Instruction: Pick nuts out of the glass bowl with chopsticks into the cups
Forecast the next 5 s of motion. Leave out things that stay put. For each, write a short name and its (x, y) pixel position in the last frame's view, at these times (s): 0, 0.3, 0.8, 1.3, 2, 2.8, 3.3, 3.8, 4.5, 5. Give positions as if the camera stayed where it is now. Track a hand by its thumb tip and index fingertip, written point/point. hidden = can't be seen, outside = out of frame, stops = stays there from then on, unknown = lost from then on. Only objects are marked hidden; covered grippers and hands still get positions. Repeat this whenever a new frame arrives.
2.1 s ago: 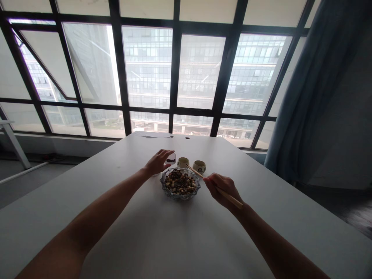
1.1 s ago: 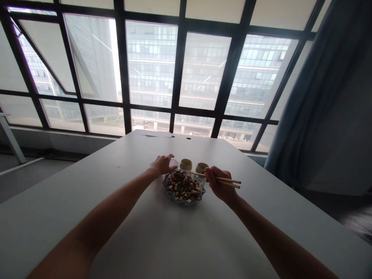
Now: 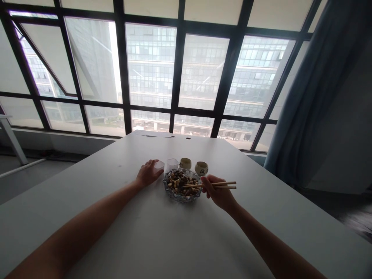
wooden chopsticks: (209, 185) (212, 185) (209, 187) (209, 185) (208, 188) (222, 178) (222, 179) (218, 185) (212, 196) (219, 189)
right hand: (201, 178)/(205, 190) (204, 177)/(206, 189) (201, 180)/(203, 191) (202, 179)/(203, 187) (200, 181)/(203, 191) (220, 166)/(215, 177) (220, 166)/(217, 177) unknown

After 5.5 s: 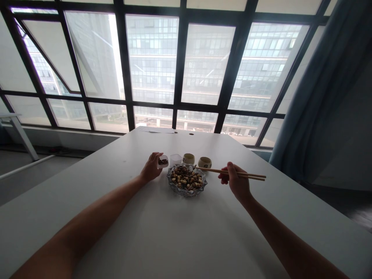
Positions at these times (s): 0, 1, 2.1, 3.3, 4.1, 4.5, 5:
wooden chopsticks: (230, 173) (201, 163) (214, 178) (210, 179) (214, 179) (214, 180) (219, 176)
right hand: (228, 161)/(223, 171) (196, 153)/(194, 163) (204, 170)/(207, 182) (199, 174)/(204, 183) (205, 172)/(210, 185) (205, 173)/(210, 184) (210, 168)/(214, 179)

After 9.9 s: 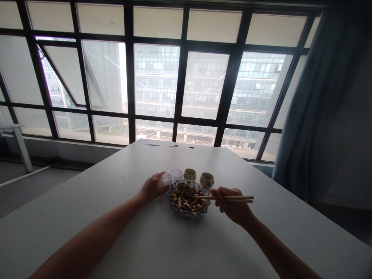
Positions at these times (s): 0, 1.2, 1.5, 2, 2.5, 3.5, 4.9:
wooden chopsticks: (223, 198) (251, 197) (253, 199) (229, 206) (253, 203) (249, 200) (208, 175)
right hand: (211, 192)/(216, 205) (247, 184)/(240, 193) (246, 186)/(238, 194) (229, 209)/(225, 211) (243, 190)/(235, 200) (244, 187)/(235, 194) (201, 167)/(201, 177)

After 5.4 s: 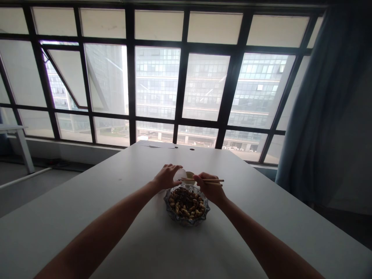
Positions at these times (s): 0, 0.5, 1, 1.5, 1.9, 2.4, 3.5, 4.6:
wooden chopsticks: (203, 181) (217, 192) (219, 208) (227, 207) (216, 212) (222, 208) (219, 216) (219, 217)
left hand: (181, 182)/(183, 168) (180, 180)/(178, 168) (173, 178)/(170, 171) (164, 186)/(160, 173) stops
right hand: (194, 174)/(197, 183) (206, 183)/(208, 195) (207, 197)/(212, 210) (218, 193)/(217, 208) (207, 203)/(211, 216) (211, 199)/(214, 210) (205, 206)/(210, 220) (205, 208)/(211, 223)

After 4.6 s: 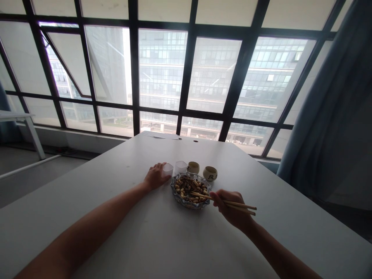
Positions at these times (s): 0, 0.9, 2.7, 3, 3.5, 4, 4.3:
wooden chopsticks: (224, 202) (237, 187) (235, 199) (238, 190) (241, 191) (240, 197) (240, 194)
left hand: (169, 175)/(167, 164) (169, 176)/(167, 164) (166, 174)/(170, 162) (168, 175)/(167, 160) (172, 170)/(167, 157) (188, 167)/(183, 156) (186, 169)/(183, 158)
right hand: (211, 194)/(215, 207) (234, 175)/(231, 184) (223, 191)/(225, 200) (233, 178)/(228, 187) (234, 179)/(229, 188) (228, 185)/(226, 195) (230, 182)/(227, 191)

